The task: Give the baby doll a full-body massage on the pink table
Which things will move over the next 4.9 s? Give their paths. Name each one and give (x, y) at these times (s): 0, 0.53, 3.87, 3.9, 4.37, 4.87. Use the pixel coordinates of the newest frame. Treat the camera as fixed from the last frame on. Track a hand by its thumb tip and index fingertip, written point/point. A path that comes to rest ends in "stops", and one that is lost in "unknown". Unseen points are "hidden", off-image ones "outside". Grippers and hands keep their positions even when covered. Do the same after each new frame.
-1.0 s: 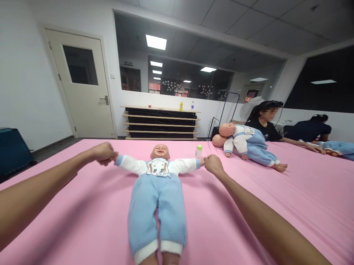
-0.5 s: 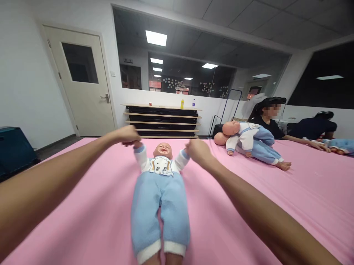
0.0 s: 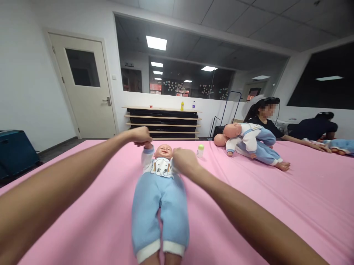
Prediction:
left hand: (150, 143)/(145, 146) (115, 172)/(108, 177) (143, 192)/(140, 196) (149, 187)/(147, 192) (115, 225)/(113, 224) (107, 228)/(107, 222)
right hand: (177, 158)/(178, 157) (207, 170)/(209, 175) (170, 150)/(173, 148) (166, 154)/(167, 150) (188, 145)/(191, 148) (196, 148)/(199, 153)

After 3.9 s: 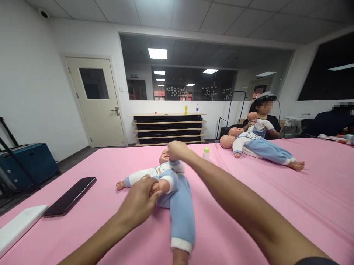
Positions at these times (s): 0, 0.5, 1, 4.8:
left hand: (158, 190)/(156, 195) (130, 224)/(128, 224) (123, 227)/(123, 222) unknown
right hand: (172, 159)/(173, 155) (193, 148)/(196, 152) (201, 152)/(204, 157) (202, 204)/(201, 203)

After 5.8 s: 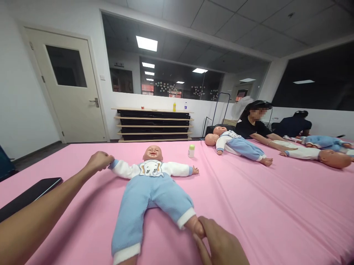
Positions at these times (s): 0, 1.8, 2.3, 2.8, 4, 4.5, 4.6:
baby doll in blue and white outfit: (150, 183) (151, 184) (163, 188) (148, 189) stops
left hand: (115, 158)/(111, 162) (162, 146)/(162, 145) unknown

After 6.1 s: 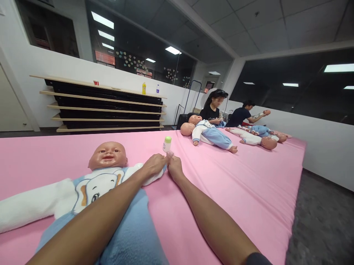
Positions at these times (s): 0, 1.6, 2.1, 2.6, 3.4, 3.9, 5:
baby doll in blue and white outfit: (100, 213) (98, 212) (98, 213) (97, 213) (100, 215) (107, 212) (108, 210)

